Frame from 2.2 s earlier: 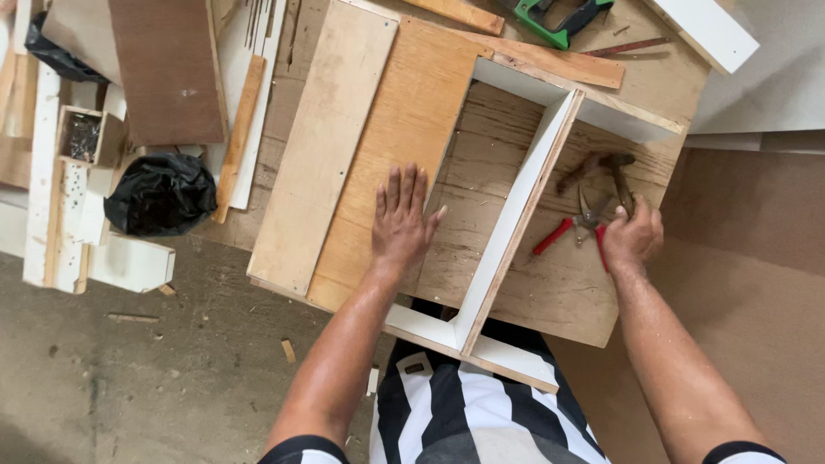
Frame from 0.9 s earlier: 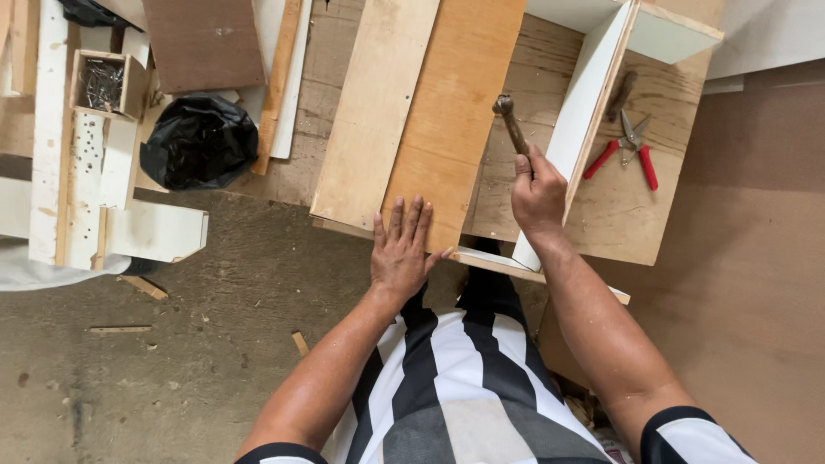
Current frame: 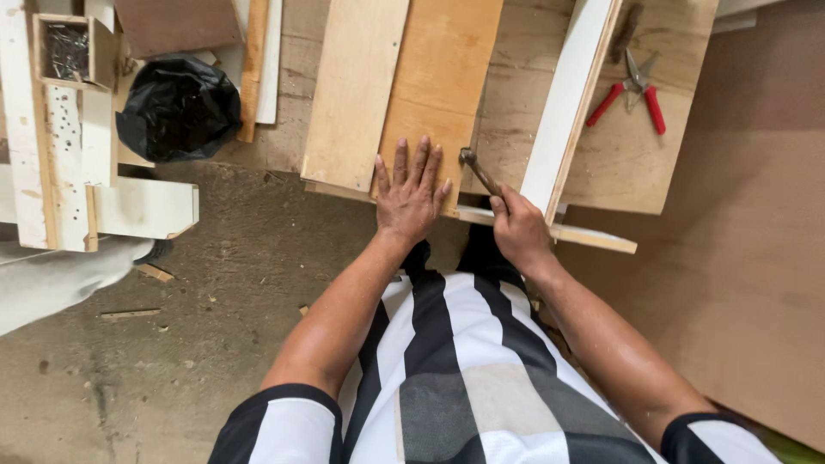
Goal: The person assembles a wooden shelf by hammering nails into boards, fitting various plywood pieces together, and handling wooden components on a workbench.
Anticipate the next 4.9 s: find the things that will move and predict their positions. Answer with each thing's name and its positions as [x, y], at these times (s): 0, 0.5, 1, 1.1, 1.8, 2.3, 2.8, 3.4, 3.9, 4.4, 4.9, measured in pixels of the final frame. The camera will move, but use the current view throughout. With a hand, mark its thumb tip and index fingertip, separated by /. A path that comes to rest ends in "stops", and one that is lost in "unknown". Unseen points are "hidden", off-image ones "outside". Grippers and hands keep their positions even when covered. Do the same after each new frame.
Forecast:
white plywood shelf unit: [467, 90] [464, 93] [460, 92] [462, 95] [458, 80] [448, 38] [448, 12] outside outside outside outside
wooden-handled hammer: [482, 175] [475, 231] [466, 234] [473, 235] [605, 140] [609, 77] [629, 12] stops
left hand: [447, 183]/[437, 144] [442, 180]/[431, 139] [441, 181]/[431, 140] [442, 180]/[432, 140] [462, 195]/[463, 155] [391, 145]/[370, 101] [319, 24]/[310, 38] outside outside outside unknown
right hand: [493, 197]/[499, 183] [494, 242]/[495, 227] [489, 243]/[489, 226] [493, 243]/[493, 224] [590, 164]/[600, 153] [556, 109]/[572, 99] [532, 87]/[562, 71] [538, 65]/[567, 47] outside outside outside

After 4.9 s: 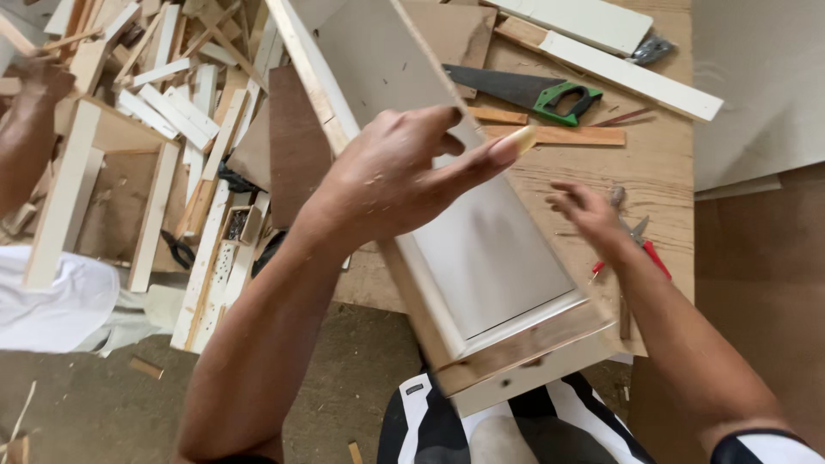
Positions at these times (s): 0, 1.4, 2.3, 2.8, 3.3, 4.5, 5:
white plywood shelf unit: [445, 219] [610, 124] [540, 91] [530, 89] [533, 85] [531, 84] [536, 91]
left hand: [517, 156]/[467, 135] outside [370, 41]/[359, 52] [381, 83]/[354, 47] [390, 81]/[367, 67] [380, 71]/[383, 82] [382, 83]/[379, 102]
right hand: [555, 197]/[552, 185] [651, 267]/[719, 263] [700, 169]/[741, 135] [583, 162]/[602, 138] [582, 127]/[613, 99] [664, 173]/[678, 178] [676, 176]/[671, 198]

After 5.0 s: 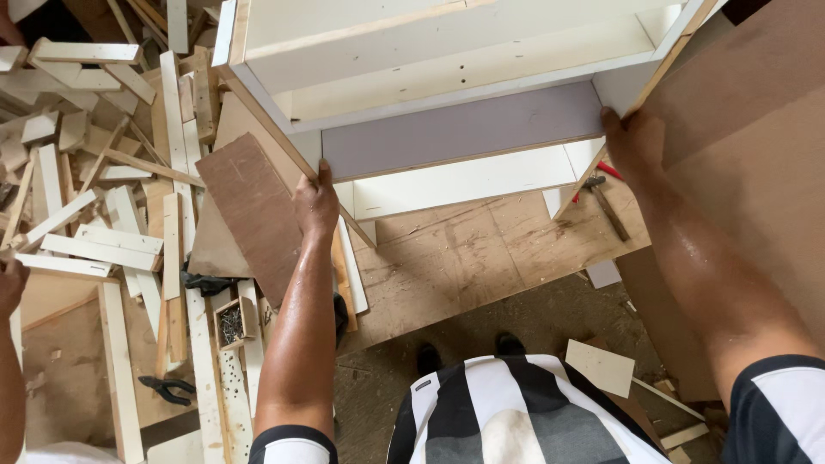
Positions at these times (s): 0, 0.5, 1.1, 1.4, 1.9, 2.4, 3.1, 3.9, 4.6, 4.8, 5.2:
white plywood shelf unit: [458, 103] [456, 104] [453, 104] [459, 102] [465, 89] [470, 129] [454, 188] [454, 198] [451, 202] [453, 203] [459, 207]
left hand: [325, 161]/[328, 178] [324, 160]/[324, 164] [307, 124]/[282, 115] [338, 163]/[314, 149] [350, 180]/[344, 191] [374, 234]/[364, 252] [392, 287]/[382, 302] [401, 306]/[388, 311] [398, 327]/[383, 327] [399, 327]/[387, 328] [403, 335]/[399, 336]
right hand: [605, 112]/[611, 131] [602, 119]/[611, 136] [593, 111]/[604, 129] [600, 98]/[608, 118] [628, 91]/[636, 88] [596, 79]/[600, 88] [531, 128]/[537, 131] [548, 165]/[559, 157] [570, 194]/[576, 181] [573, 194]/[578, 184] [584, 196]/[581, 187]

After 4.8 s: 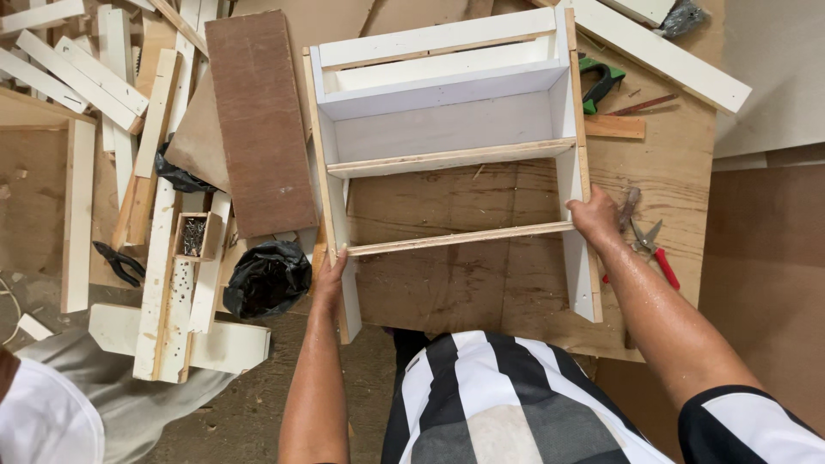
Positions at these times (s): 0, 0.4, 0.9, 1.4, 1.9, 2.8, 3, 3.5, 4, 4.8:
white plywood shelf unit: [451, 155] [455, 162] [460, 156] [452, 181] [444, 189] [453, 185] [446, 174] [442, 172] [451, 166] [454, 168]
wooden-handled hammer: [629, 335] [629, 335] [629, 335] [629, 335] [629, 335] [629, 335] [635, 294] [574, 171] [311, 201] [337, 119]
left hand: [343, 250]/[336, 242] [346, 257]/[345, 253] [343, 245]/[342, 242] [352, 227]/[342, 229] [358, 227]/[341, 241] [396, 238]/[365, 230] [404, 241]/[375, 235] [393, 261]/[363, 246] [404, 271]/[368, 251] [391, 256]/[366, 241]
right hand: [569, 202]/[581, 194] [577, 210]/[581, 200] [581, 204]/[586, 196] [588, 164]/[594, 162] [617, 109]/[654, 86] [622, 247]/[644, 250] [618, 282]/[638, 269] [554, 204]/[557, 184] [325, 224]/[326, 224] [399, 166]/[398, 160]

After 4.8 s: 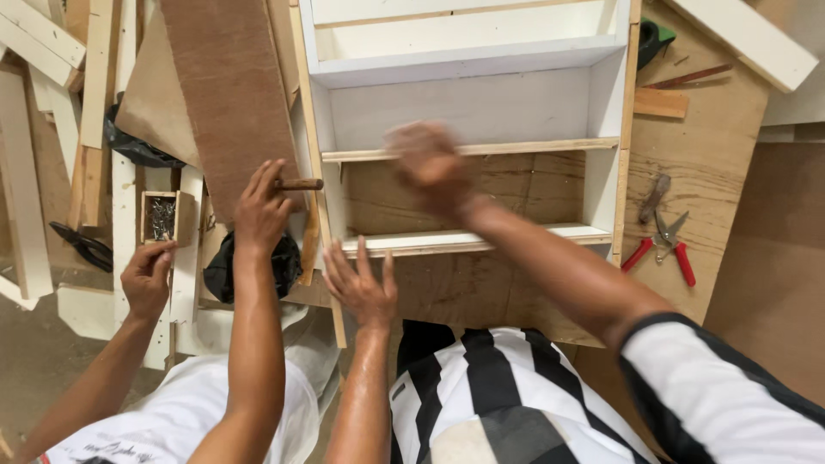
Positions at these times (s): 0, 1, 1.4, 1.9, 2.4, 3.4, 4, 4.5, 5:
white plywood shelf unit: [469, 142] [513, 170] [512, 199] [505, 236] [505, 213] [498, 201] [508, 192] [505, 184] [504, 166]
long white plank with bare wood end: [748, 36] [748, 36] [748, 36] [748, 36] [748, 36] [748, 36] outside outside [714, 72]
handsaw with green handle: [651, 39] [651, 39] [651, 39] outside outside outside stops
narrow orange wood strip: hidden outside outside outside outside [454, 4] outside stops
wide orange wood slat: [660, 103] [660, 103] [660, 103] [660, 103] [642, 4] [708, 22] stops
left hand: [387, 258]/[357, 239] [385, 231]/[371, 232] [394, 258]/[384, 262] [387, 297]/[374, 293] [384, 265]/[371, 271] [376, 256]/[364, 257] [379, 223]/[361, 223] [378, 209]/[355, 210] [367, 199]/[346, 197]
right hand: [393, 160]/[391, 151] [647, 203]/[654, 180] [646, 213]/[652, 211] [637, 84]/[625, 45] [623, 36]/[634, 8] [492, 20]/[484, 0] outside outside [730, 146]/[783, 94]

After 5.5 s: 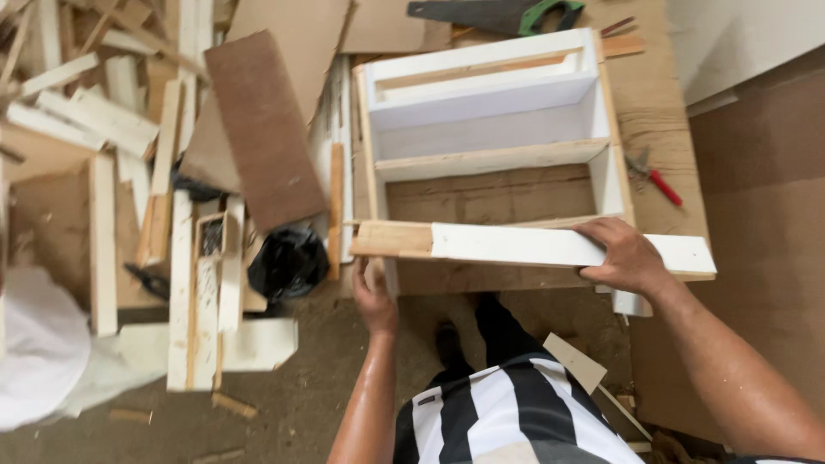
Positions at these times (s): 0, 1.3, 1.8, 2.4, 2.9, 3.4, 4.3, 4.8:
white plywood shelf unit: [490, 155] [474, 190] [481, 184] [503, 184] [492, 184] [488, 187] [471, 175] [467, 189]
long white plank with bare wood end: [531, 247] [622, 64] [684, 118] [684, 118] [684, 118] [684, 118] [684, 118] [594, 58]
left hand: [379, 273]/[363, 256] [385, 280]/[375, 283] [375, 297]/[364, 306] [387, 317]/[390, 319] [396, 303]/[388, 304] [375, 277]/[370, 271] [376, 272]/[369, 271] [383, 278]/[374, 278]
right hand: [588, 269]/[579, 227] [630, 101]/[649, 73] [634, 164]/[641, 158] [628, 330]/[645, 328] [617, 315]/[641, 307] [606, 297]/[626, 286] [638, 190]/[649, 188] [639, 140]/[673, 109]

